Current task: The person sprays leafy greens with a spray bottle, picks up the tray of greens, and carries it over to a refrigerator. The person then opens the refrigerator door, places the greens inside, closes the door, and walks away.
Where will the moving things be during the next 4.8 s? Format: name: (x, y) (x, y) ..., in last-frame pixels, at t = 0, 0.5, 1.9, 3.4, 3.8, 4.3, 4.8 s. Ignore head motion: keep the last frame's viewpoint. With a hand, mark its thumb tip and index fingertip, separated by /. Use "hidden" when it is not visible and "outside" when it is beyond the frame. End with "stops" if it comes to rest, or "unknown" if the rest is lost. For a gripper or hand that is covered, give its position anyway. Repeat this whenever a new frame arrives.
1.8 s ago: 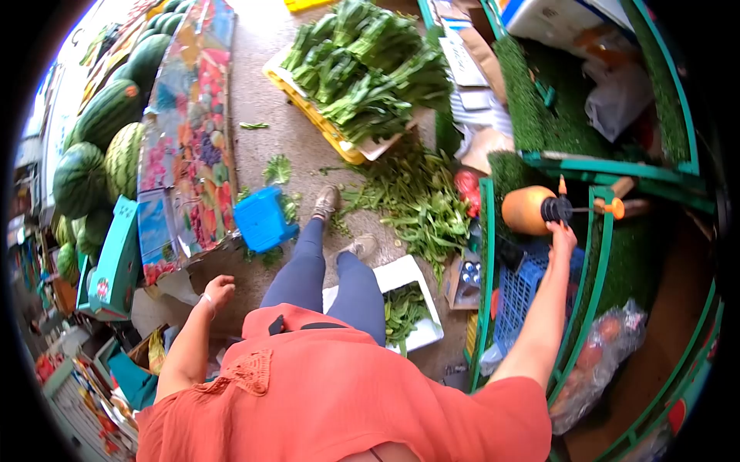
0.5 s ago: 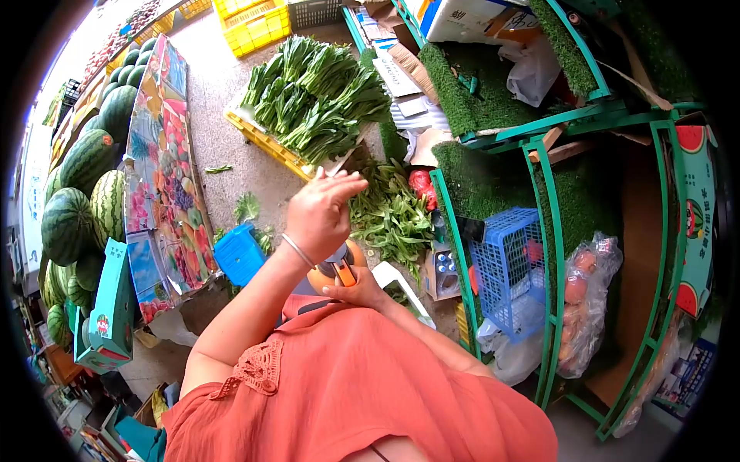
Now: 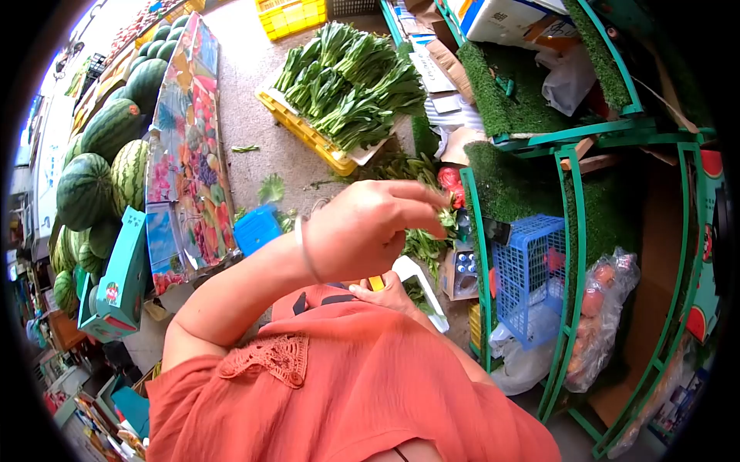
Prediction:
orange pump spray bottle: (368, 281) (364, 280) (346, 282) (390, 239) (407, 189) (370, 76) (379, 104)
bunch of leafy greens: hidden hidden hidden hidden (364, 42) (361, 30) (373, 58)
left hand: (395, 223)/(438, 231) (385, 235)/(414, 233) (370, 237)/(392, 237) (275, 255)/(275, 251) (289, 202)/(290, 199) (345, 65)/(346, 47) (357, 70)/(369, 54)
right hand: (353, 291)/(366, 290) (353, 286)/(365, 292) (348, 290)/(358, 296) (408, 216)/(400, 226) (420, 181)/(412, 191) (379, 78)/(373, 88) (388, 105)/(379, 112)

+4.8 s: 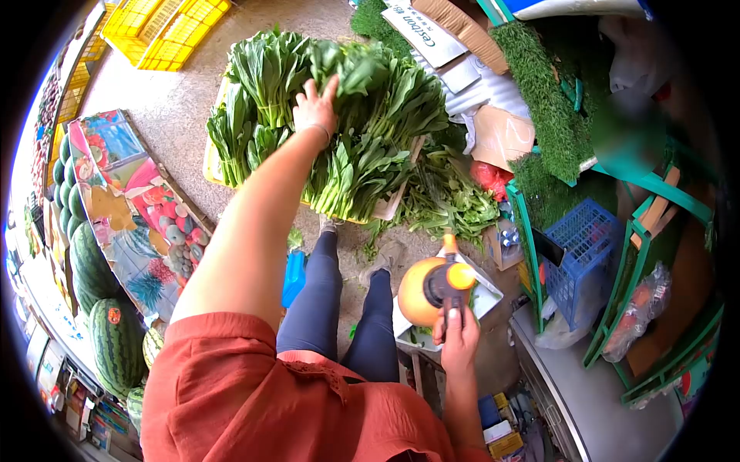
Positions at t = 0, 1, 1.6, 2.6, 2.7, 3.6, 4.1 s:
orange pump spray bottle: (432, 290) (441, 304) (425, 324) (375, 296) (372, 295) (327, 259) (319, 252)
bunch of leafy greens: (345, 76) (400, 107) (326, 91) stops
bunch of leafy greens: (231, 139) (231, 139) (231, 139) (231, 139) (231, 139) (228, 117) (231, 131)
left hand: (331, 117)/(337, 79) (382, 134)/(368, 97) (309, 211)/(332, 214) (310, 189)/(290, 182) (309, 201)/(287, 188) (231, 132)/(200, 131) (256, 125)/(239, 115)
right hand: (453, 311)/(440, 316) (445, 337)/(442, 338) (426, 340)/(422, 341) (379, 317)/(377, 321) (374, 320)/(376, 323) (336, 290)/(338, 291) (332, 279)/(333, 281)

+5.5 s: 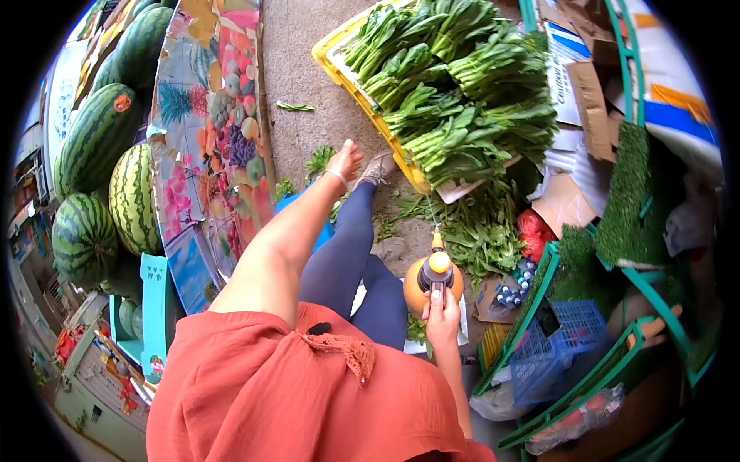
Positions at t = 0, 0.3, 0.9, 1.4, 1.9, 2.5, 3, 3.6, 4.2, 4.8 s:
orange pump spray bottle: (432, 283) (434, 358) (390, 371) (373, 266) (412, 194) (423, 145) (354, 11) outside outside outside
left hand: (350, 141)/(356, 147) (315, 228)/(319, 226) (265, 290)/(269, 287) (227, 276)/(232, 272) (199, 214)/(205, 209) (176, 73)/(182, 77) outside outside (480, 24)/(477, 28) outside
right hand: (437, 291)/(429, 294) (448, 359)/(439, 359) (411, 365)/(403, 363) (447, 224)/(424, 235) (480, 136)/(455, 153) (503, 150)/(476, 149) (357, 12)/(337, 24) outside outside outside

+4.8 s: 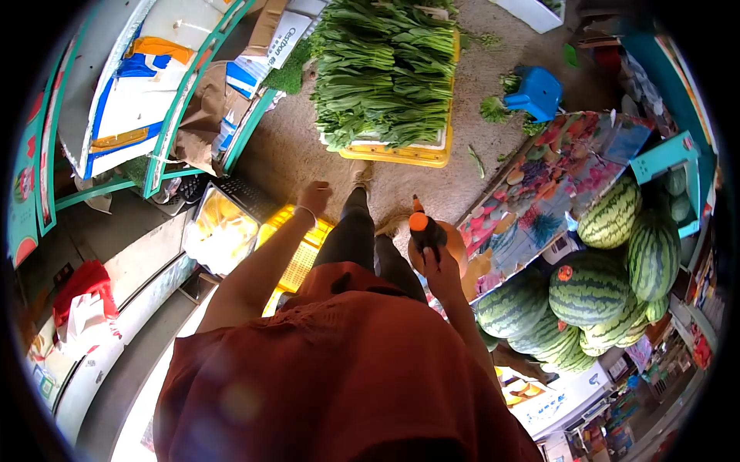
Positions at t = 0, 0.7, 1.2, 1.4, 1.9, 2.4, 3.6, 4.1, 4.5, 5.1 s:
orange pump spray bottle: (436, 246) (469, 333) (475, 344) (470, 359) (464, 340) (451, 336) (404, 321) (446, 293) (459, 280) (453, 260)
left hand: (331, 189)/(330, 185) (515, 336)/(516, 325) (515, 337)/(534, 339) (540, 350)/(554, 349) (485, 316)/(500, 322) (471, 311)/(478, 318) (417, 289)/(427, 293) (364, 254)/(366, 242) (303, 278)/(303, 274) (308, 266)/(310, 260)
right hand: (426, 251)/(428, 252) (459, 326)/(453, 326) (470, 337)/(462, 337) (475, 343)/(466, 345) (461, 336)/(451, 337) (448, 333)/(438, 335) (410, 311)/(407, 313) (460, 267)/(453, 277) (468, 249)/(464, 259) (466, 214)/(459, 229)

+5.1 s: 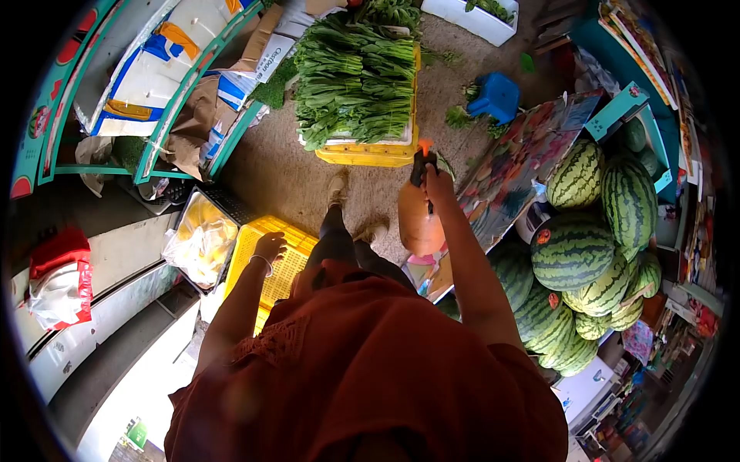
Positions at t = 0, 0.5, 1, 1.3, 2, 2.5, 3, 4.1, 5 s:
orange pump spray bottle: (422, 211) (442, 142) (421, 85) (377, 59) (317, 95) (312, 167) (283, 145) (218, 76) (207, 116)
left hand: (283, 238)/(285, 234) (270, 248)/(272, 244) (263, 245)/(264, 241) (253, 232)/(255, 229) (250, 233)/(253, 232) (250, 212)/(253, 209) (238, 209)/(241, 207) (160, 171)/(164, 171) (158, 178)/(163, 178)
right hand: (428, 164)/(424, 180) (451, 85)/(448, 99) (426, 27)/(423, 39) (367, 7)/(367, 19) (303, 55)/(307, 67) (313, 146)/(312, 158) (280, 130)/(279, 138) (235, 56)/(230, 62) (220, 108)/(219, 115)

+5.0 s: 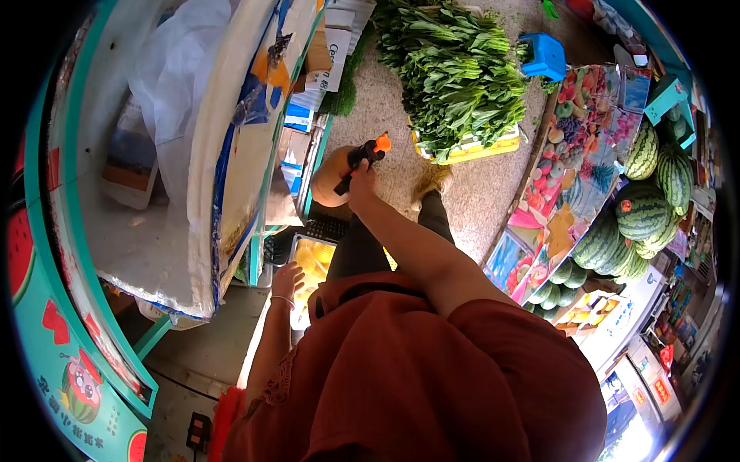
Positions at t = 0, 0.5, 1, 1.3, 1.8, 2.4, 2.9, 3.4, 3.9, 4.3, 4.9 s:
orange pump spray bottle: (341, 174) (359, 188) (382, 185) (452, 186) (544, 231) (586, 222) (609, 165) (609, 110) (604, 68) (596, 73) (596, 111)
left hand: (297, 269)/(296, 263) (296, 266)/(295, 260) (297, 260)/(295, 255) (301, 252)/(300, 245) (339, 227)/(335, 220) (474, 219)/(470, 213) (479, 188)/(472, 184) (522, 169)/(513, 166) (560, 184)/(553, 181) (561, 203)/(554, 202) (552, 209)/(544, 207)
right hand: (365, 161)/(356, 167) (402, 174)/(384, 173) (421, 177)/(408, 181) (494, 173)/(481, 178) (560, 207)/(551, 215) (592, 197)/(587, 207) (612, 137)/(610, 146) (605, 85)/(605, 94) (593, 44)/(596, 54) (583, 51)/(585, 59) (585, 99)/(587, 104)

